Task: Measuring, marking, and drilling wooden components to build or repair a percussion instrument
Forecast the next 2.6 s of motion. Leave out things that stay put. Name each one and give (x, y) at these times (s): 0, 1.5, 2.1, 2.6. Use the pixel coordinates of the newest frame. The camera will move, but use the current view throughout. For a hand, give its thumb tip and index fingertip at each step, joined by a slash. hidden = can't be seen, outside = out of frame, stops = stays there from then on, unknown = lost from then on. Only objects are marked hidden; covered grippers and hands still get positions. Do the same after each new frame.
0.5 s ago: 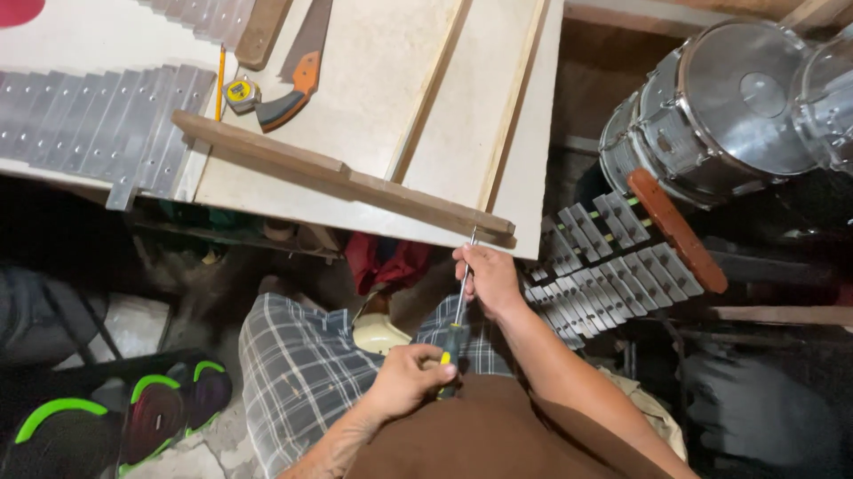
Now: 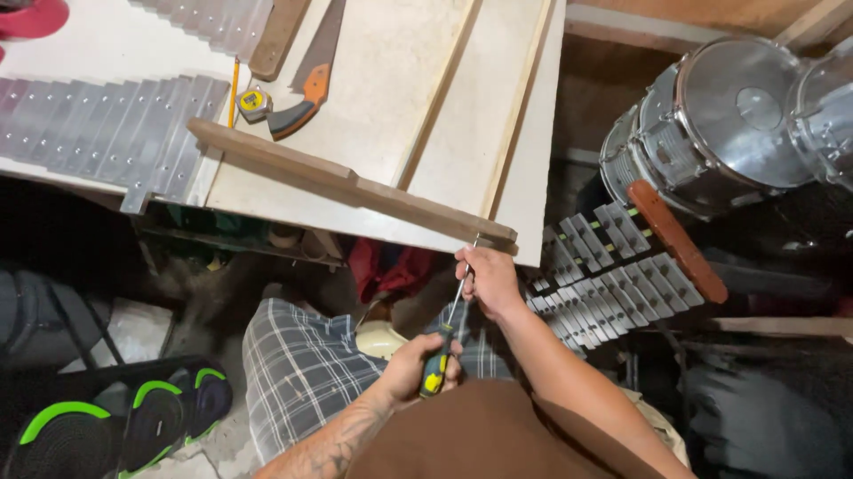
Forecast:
screwdriver with black and yellow handle: (446, 333) (447, 327) (435, 323) (309, 148)
left hand: (440, 339)/(457, 351) (447, 343)/(446, 355) (434, 348)/(422, 351) (343, 156)/(309, 170)
right hand: (466, 246)/(456, 258) (469, 242)/(458, 253) (520, 214)/(519, 226) (497, 260)/(498, 223)

